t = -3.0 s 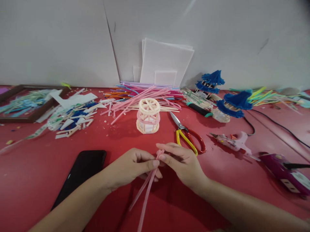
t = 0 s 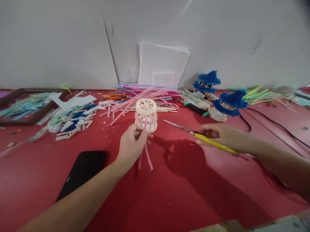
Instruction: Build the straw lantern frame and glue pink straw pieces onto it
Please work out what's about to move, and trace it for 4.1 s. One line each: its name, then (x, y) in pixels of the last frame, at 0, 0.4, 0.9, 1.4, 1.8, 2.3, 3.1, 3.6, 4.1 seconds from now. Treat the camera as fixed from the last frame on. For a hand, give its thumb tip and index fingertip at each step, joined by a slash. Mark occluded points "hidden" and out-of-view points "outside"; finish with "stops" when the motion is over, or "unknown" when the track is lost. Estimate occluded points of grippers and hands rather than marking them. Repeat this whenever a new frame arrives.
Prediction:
scissors with yellow and red handles: hidden (189, 136) (180, 133) (189, 154) (185, 173) (181, 171) (186, 143) (188, 132) (181, 128)
pair of long pink straws: (145, 147) (143, 148) (143, 150) (142, 167) (140, 187) (141, 188) (129, 162) (131, 168) (131, 170)
left hand: (148, 130)/(144, 133) (147, 130)/(145, 132) (147, 131)/(145, 132) (151, 140)/(148, 143) (151, 162)/(150, 165) (148, 165)/(148, 168) (137, 135)/(134, 142) (143, 139)/(141, 144) (146, 142)/(143, 145)

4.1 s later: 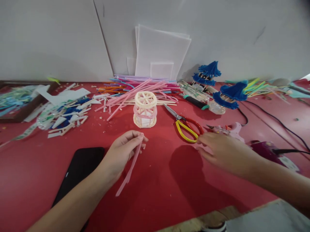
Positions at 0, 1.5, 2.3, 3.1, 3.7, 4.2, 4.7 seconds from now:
pair of long pink straws: (131, 166) (131, 183) (138, 129) (142, 131) (138, 133) stops
short pink straw piece: (196, 147) (156, 155) (154, 149) (155, 152) (156, 154) (156, 156) (157, 154)
left hand: (145, 137)/(142, 140) (159, 155)/(153, 158) (156, 145)/(152, 150) (157, 152)/(153, 151) (161, 156)/(155, 157) (161, 158)/(156, 161) (159, 153)/(154, 148)
right hand: (199, 144)/(200, 147) (156, 155)/(156, 156) (154, 150)/(154, 155) (159, 157)/(153, 157) (160, 158)/(155, 159) (160, 159)/(153, 161) (160, 157)/(160, 166)

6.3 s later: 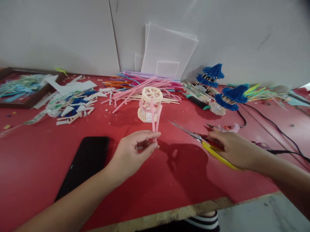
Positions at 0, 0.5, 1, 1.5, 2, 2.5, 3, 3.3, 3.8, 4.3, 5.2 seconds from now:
scissors with yellow and red handles: hidden (207, 164) (202, 166) (201, 167) (200, 157) (197, 145) (192, 135) stops
pair of long pink straws: (155, 121) (164, 130) (166, 133) (165, 133) (157, 117) (148, 113) (152, 118) (166, 126) (173, 130) (149, 119) (141, 116)
left hand: (157, 144)/(160, 135) (162, 153)/(167, 145) (163, 158)/(169, 149) (163, 158)/(169, 149) (155, 144)/(159, 134) (147, 135)/(151, 126) (153, 135)/(156, 131) (158, 145)/(164, 143) (165, 149)/(160, 146) (157, 135)/(152, 137) (153, 130)/(148, 133)

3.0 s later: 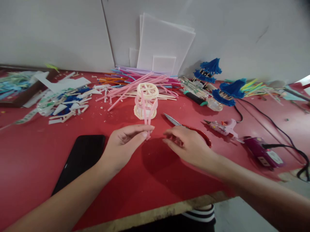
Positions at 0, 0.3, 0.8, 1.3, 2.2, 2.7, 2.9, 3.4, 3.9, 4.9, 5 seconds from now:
pair of long pink straws: (147, 115) (162, 123) (169, 127) (144, 116) (137, 113) (146, 116) (141, 115) (146, 120) (138, 119) (142, 119) (143, 119)
left hand: (148, 133)/(152, 128) (154, 143)/(159, 140) (161, 146)/(157, 144) (153, 132)/(148, 134) (148, 128)/(144, 130) (155, 134)/(150, 136) (154, 133)/(149, 136) (156, 137)/(153, 139) (155, 136)/(152, 137) (154, 137)/(151, 134) (154, 137)/(153, 132)
right hand: (167, 138)/(163, 137) (158, 132)/(149, 130) (157, 135)/(156, 140) (157, 135)/(153, 134) (158, 133)/(155, 130) (156, 138)/(151, 139) (153, 141)/(151, 139) (155, 141)/(155, 143) (154, 140)/(152, 143) (154, 139)/(155, 143) (154, 138)/(155, 143)

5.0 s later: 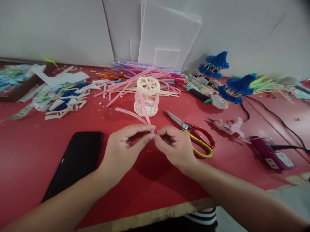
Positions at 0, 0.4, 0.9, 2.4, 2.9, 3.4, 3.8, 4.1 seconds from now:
left hand: (153, 135)/(153, 130) (153, 130)/(148, 124) (155, 133)/(151, 126) (155, 137)/(154, 128) stops

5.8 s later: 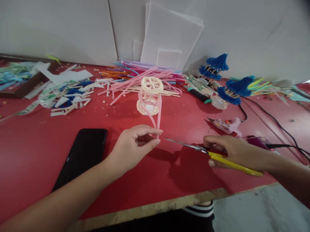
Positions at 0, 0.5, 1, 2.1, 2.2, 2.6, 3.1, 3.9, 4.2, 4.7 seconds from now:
scissors with yellow and red handles: (209, 153) (204, 155) (203, 158) (201, 160) (200, 160) (200, 161) (200, 136) (190, 122) stops
pair of long pink straws: (156, 119) (161, 125) (163, 127) (165, 129) (165, 129) (165, 129) (144, 111) (137, 108) stops
left hand: (161, 140)/(163, 134) (162, 144)/(165, 138) (163, 148)/(166, 141) (164, 152)/(167, 146) (163, 152)/(167, 146) (164, 153)/(167, 146) (157, 134)/(154, 123) (150, 131)/(149, 117) (153, 130)/(148, 117) (144, 130)/(147, 117)
right hand: (203, 162)/(214, 155) (198, 165)/(211, 160) (198, 169)/(209, 162) (196, 173)/(208, 166) (195, 173)/(209, 168) (188, 168)/(204, 167) (191, 140)/(205, 143) (152, 136)/(146, 129) (154, 134)/(149, 132) (163, 128)/(159, 129)

